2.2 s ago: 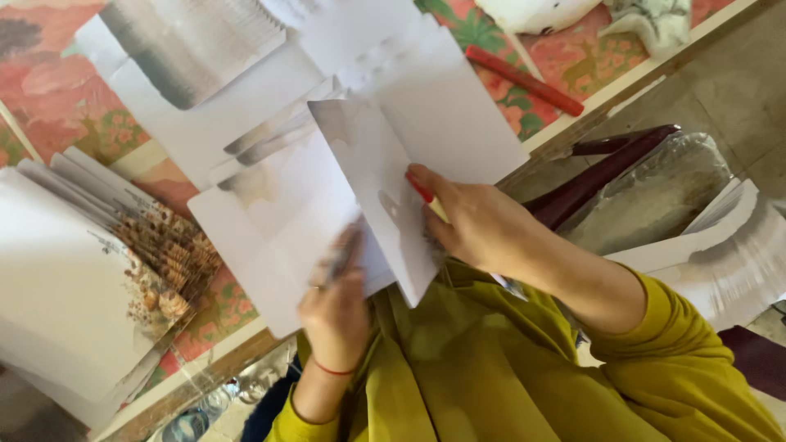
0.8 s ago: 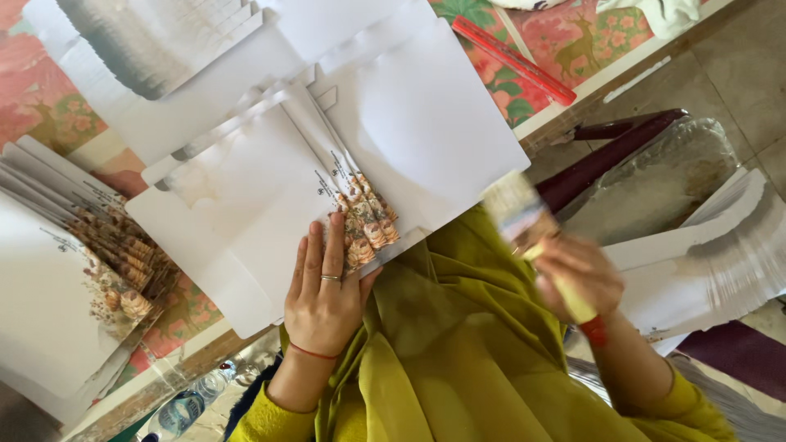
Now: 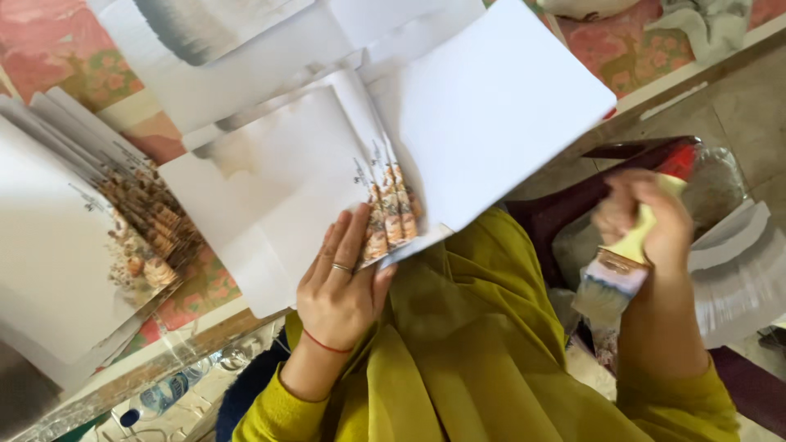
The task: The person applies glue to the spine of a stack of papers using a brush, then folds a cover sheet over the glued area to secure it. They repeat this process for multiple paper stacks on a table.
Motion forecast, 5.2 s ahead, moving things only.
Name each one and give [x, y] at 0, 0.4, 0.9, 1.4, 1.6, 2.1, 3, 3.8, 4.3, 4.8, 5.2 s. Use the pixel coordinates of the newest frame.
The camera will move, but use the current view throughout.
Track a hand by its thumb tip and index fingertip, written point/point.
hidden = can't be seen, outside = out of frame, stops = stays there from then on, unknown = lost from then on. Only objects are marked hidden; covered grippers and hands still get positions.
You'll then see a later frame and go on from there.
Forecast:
glue brush with yellow and red handle: [632, 246] [481, 227] [445, 228] [463, 228] [514, 201] [583, 107] [514, 265] [532, 292] [604, 256] [475, 220] [439, 222]
bundle of folded floral envelopes: [295, 190] [297, 195] [234, 192] [318, 190] [340, 195] [280, 223] [314, 200] [323, 188] [316, 186] [312, 191] [178, 232]
white floral envelope sheet: [491, 123] [422, 148] [357, 178] [416, 168] [429, 184] hidden hidden hidden hidden hidden hidden
white floral envelope sheet: hidden hidden hidden hidden hidden hidden [463, 130] [463, 130] [463, 130] [402, 160] [360, 185]
left hand: [396, 269]/[380, 246] [376, 252]/[381, 252] [276, 300]/[276, 260] [375, 301]/[336, 257] [394, 263]/[395, 268] [382, 322]/[356, 325] [400, 258]/[387, 243] [408, 255]/[380, 256] [399, 259]/[372, 275] [381, 267]/[374, 278] [221, 362]/[207, 312]
right hand: [634, 186]/[614, 184] [434, 198]/[427, 162] [440, 231]/[433, 182] [441, 223]/[429, 168] [452, 174]/[438, 184] [539, 50]/[508, 29] [513, 278]/[508, 275] [528, 307]/[531, 306] [619, 242]/[595, 242] [444, 203]/[435, 161] [438, 228]/[429, 171]

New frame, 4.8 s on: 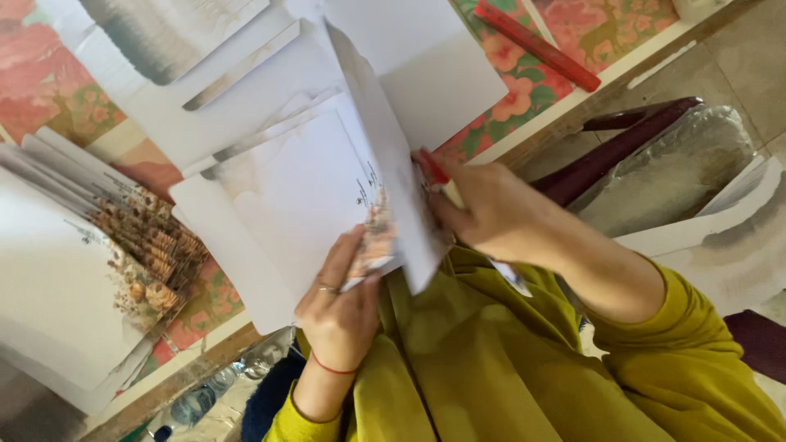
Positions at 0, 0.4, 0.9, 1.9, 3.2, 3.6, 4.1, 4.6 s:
glue brush with yellow and red handle: [464, 211] [430, 217] [447, 215] [577, 125] outside outside [539, 266] [511, 272]
bundle of folded floral envelopes: [295, 203] [163, 259] [283, 217] [6, 269] [80, 261] stops
bundle of folded floral envelopes: hidden hidden hidden [355, 133] [355, 133] [355, 133] [379, 162] [380, 162]
white floral envelope sheet: [387, 160] [349, 189] [408, 178] hidden hidden hidden hidden hidden
left hand: [373, 269]/[369, 280] [223, 378]/[206, 331] [355, 333]/[329, 300] [112, 300]/[65, 253] [239, 11]/outside [336, 111]/[291, 52] [427, 233]/[427, 187] [428, 242]/[432, 199]
right hand: [431, 198]/[419, 157] [430, 223]/[415, 167] [427, 212]/[411, 160] [536, 88]/[504, 78] outside outside [533, 284]/[530, 273] [511, 288]/[506, 281]

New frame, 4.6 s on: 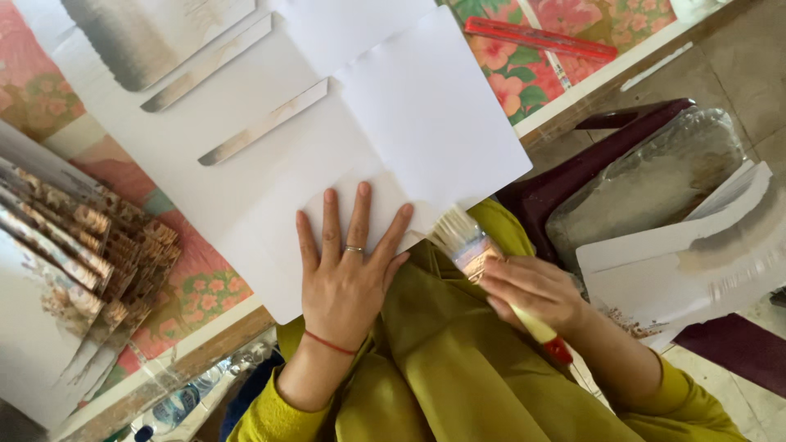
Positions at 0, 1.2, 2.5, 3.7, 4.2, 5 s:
glue brush with yellow and red handle: [497, 280] [405, 208] [493, 264] [529, 235] [413, 206] [413, 82]
bundle of folded floral envelopes: [362, 166] [313, 199] [258, 220] [270, 213] [148, 257] [288, 211]
white floral envelope sheet: hidden [412, 104] [412, 104] [447, 111] [304, 194] [340, 182]
left hand: [411, 251]/[415, 206] [292, 233]/[298, 208] [398, 265]/[366, 257] [411, 258]/[384, 243] [202, 339]/[162, 320] [391, 263]/[386, 246]
right hand: [497, 296]/[492, 289] [405, 221]/[386, 161] [492, 283]/[491, 273] [476, 172]/[453, 142] [408, 214]/[395, 152] [350, 70]/[339, 88]

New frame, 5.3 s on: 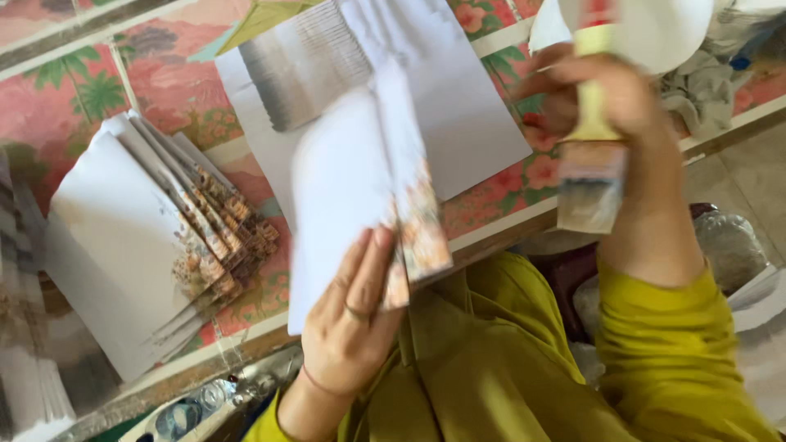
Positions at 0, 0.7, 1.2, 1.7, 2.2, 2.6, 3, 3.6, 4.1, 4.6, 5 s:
glue brush with yellow and red handle: [593, 123] [523, 317] [537, 313] [658, 299] [489, 261] [532, 238] [462, 262] [452, 265] [513, 275] [538, 158] [666, 265]
bundle of folded floral envelopes: [362, 196] [338, 244] [335, 245] [321, 242] [338, 250] [351, 248] [298, 224] [114, 227] [124, 235] stops
bundle of folded floral envelopes: hidden [478, 191] [478, 191] [435, 174] [420, 214] [480, 208] [401, 223] [388, 232] [391, 224] [387, 237] [322, 232]
left hand: [398, 280]/[403, 261] [446, 285]/[424, 254] [447, 287]/[430, 257] [391, 278]/[398, 274] [436, 289]/[426, 283] [433, 288]/[431, 280] [318, 291]/[317, 266] [139, 275]/[137, 261] [443, 290]/[446, 249] [431, 286]/[446, 260] [433, 275]/[412, 261]
right hand: [555, 74]/[535, 69] [524, 335]/[526, 322] [530, 324]/[531, 311] [664, 256]/[640, 253] [463, 247]/[465, 230] [469, 240]/[463, 214] [463, 267]/[457, 223] [454, 270]/[454, 222] [474, 258]/[456, 246] [495, 124]/[485, 122] [704, 288]/[686, 272]

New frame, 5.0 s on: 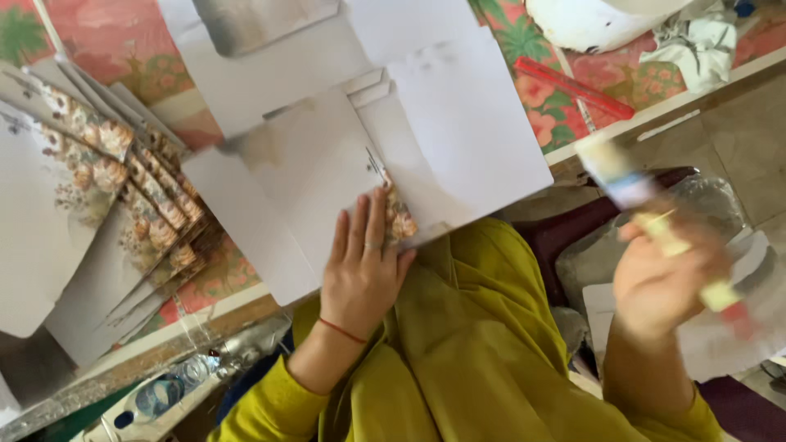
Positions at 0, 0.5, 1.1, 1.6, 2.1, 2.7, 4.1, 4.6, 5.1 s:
glue brush with yellow and red handle: [657, 227] [560, 264] [629, 266] [484, 220] [436, 222] [492, 195] [502, 287] [617, 260] [472, 219]
bundle of folded floral envelopes: [295, 196] [303, 199] [306, 190] [313, 201] [251, 208] [345, 197] [330, 197] [336, 189] [325, 195]
white floral envelope sheet: [454, 135] [454, 135] [454, 135] [414, 172] [358, 188] [423, 175] hidden hidden hidden
white floral envelope sheet: hidden hidden hidden hidden [469, 115] [469, 115] [469, 115] [516, 128] [415, 179]
left hand: [414, 241]/[393, 227] [430, 251]/[395, 241] [417, 250]/[396, 244] [412, 249]/[402, 243] [270, 273]/[250, 251] [403, 256]/[409, 242] [427, 257]/[405, 232] [429, 256]/[411, 255] [391, 247]/[396, 244]
right hand: [695, 251]/[677, 234] [547, 284]/[544, 278] [633, 256]/[619, 256] [456, 204]/[441, 166] [434, 231]/[423, 173] [437, 170]/[417, 162] [494, 314]/[496, 301] [624, 224]/[609, 238] [458, 217]/[462, 204]

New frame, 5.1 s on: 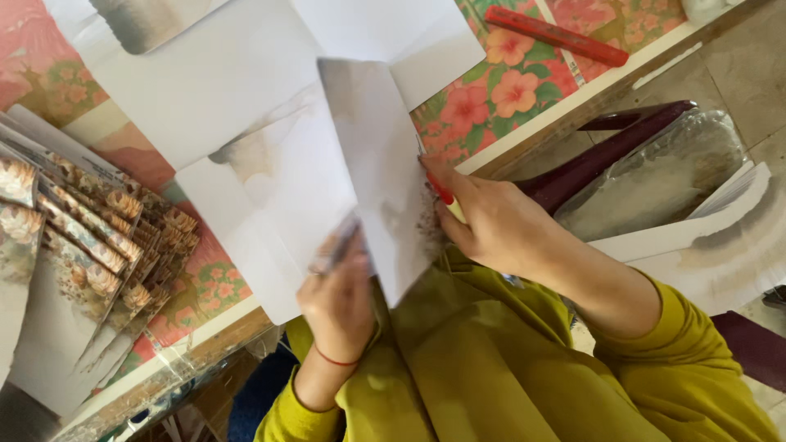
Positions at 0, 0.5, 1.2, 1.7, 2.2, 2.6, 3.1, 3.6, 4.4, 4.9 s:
glue brush with yellow and red handle: [452, 206] [474, 216] [604, 215] [556, 239] [586, 230] [685, 242] [434, 217] [437, 214] [615, 217] [563, 253]
bundle of folded floral envelopes: [282, 203] [322, 195] [282, 190] [291, 200] [291, 198] [202, 127] [273, 230] [296, 206] [243, 211] [251, 215]
white floral envelope sheet: [381, 172] [406, 155] hidden hidden hidden hidden hidden hidden hidden hidden
white floral envelope sheet: hidden hidden [447, 105] [447, 105] [447, 105] [447, 105] [348, 185] [383, 159] hidden hidden
left hand: [366, 250]/[372, 244] [403, 272]/[407, 244] [403, 235]/[371, 198] [399, 250]/[384, 238] [402, 250]/[385, 236] [324, 277]/[329, 295] [320, 272]/[333, 268] [351, 329]/[341, 325] [383, 262]/[349, 226] [390, 263]/[361, 239]
right hand: [436, 206]/[439, 190] [440, 211]/[440, 204] [608, 229]/[605, 226] [546, 262]/[544, 254] [577, 240]/[577, 235] [714, 184]/[680, 184] [414, 214]/[402, 154] [411, 212]/[400, 168] [643, 234]/[636, 222] [551, 265]/[550, 261]

